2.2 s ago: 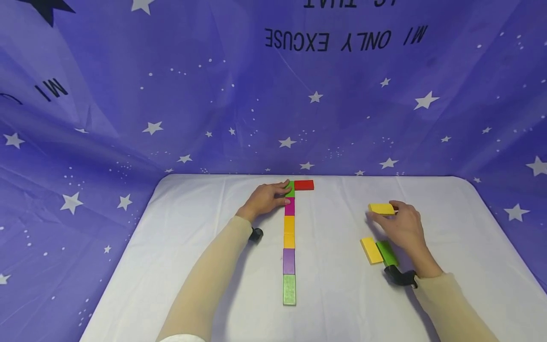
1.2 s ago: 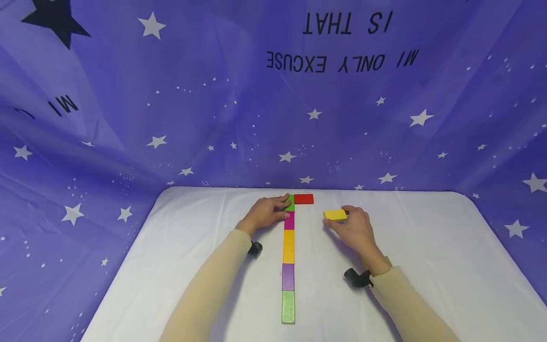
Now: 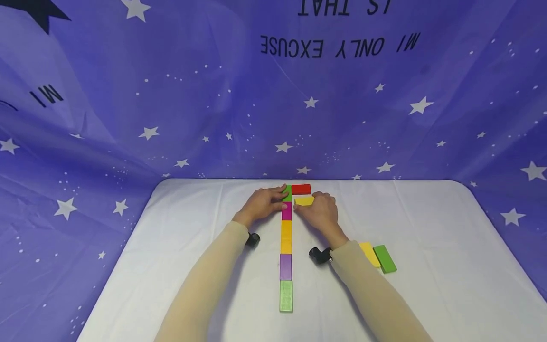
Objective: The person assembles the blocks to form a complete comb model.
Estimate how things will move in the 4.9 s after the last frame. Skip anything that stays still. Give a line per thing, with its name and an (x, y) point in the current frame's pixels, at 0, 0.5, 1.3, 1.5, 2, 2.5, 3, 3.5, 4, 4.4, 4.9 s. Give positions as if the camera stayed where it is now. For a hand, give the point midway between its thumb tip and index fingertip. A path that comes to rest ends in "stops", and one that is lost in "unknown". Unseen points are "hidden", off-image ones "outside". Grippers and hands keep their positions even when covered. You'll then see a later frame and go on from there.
right hand: (303, 202) (302, 202) (305, 201) (305, 201) (304, 201) (308, 200) (336, 205) (361, 221) (366, 245) (364, 250) (360, 243)

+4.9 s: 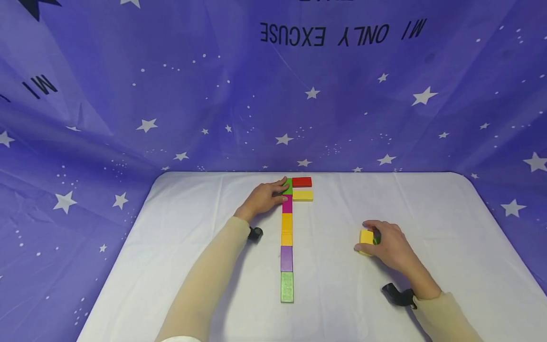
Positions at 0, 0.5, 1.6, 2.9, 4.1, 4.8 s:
yellow rectangular block: (367, 242) (365, 240) (361, 234) (333, 213) (311, 211) (311, 211)
right hand: (360, 236) (361, 238) (358, 235) (332, 214) (310, 212) (314, 211)

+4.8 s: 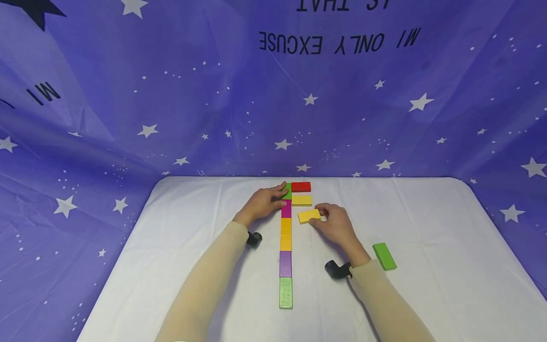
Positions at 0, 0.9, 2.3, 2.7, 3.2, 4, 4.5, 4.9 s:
right hand: (313, 215) (307, 216) (331, 217) (353, 224) (374, 239) (382, 255) (386, 252) (387, 244)

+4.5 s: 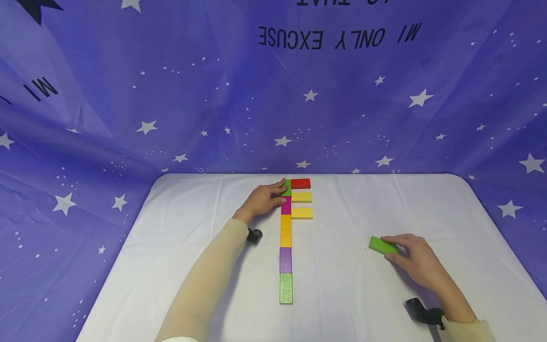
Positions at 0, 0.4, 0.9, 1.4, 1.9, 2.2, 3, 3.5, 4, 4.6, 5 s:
green rectangular block: (384, 246) (384, 243) (384, 243) (382, 243) (379, 242) (371, 239) (343, 231) (331, 229) (319, 227) (310, 228) (311, 229)
right hand: (385, 248) (386, 240) (385, 242) (382, 244) (378, 242) (369, 239) (342, 232) (328, 230) (317, 228) (308, 230) (309, 230)

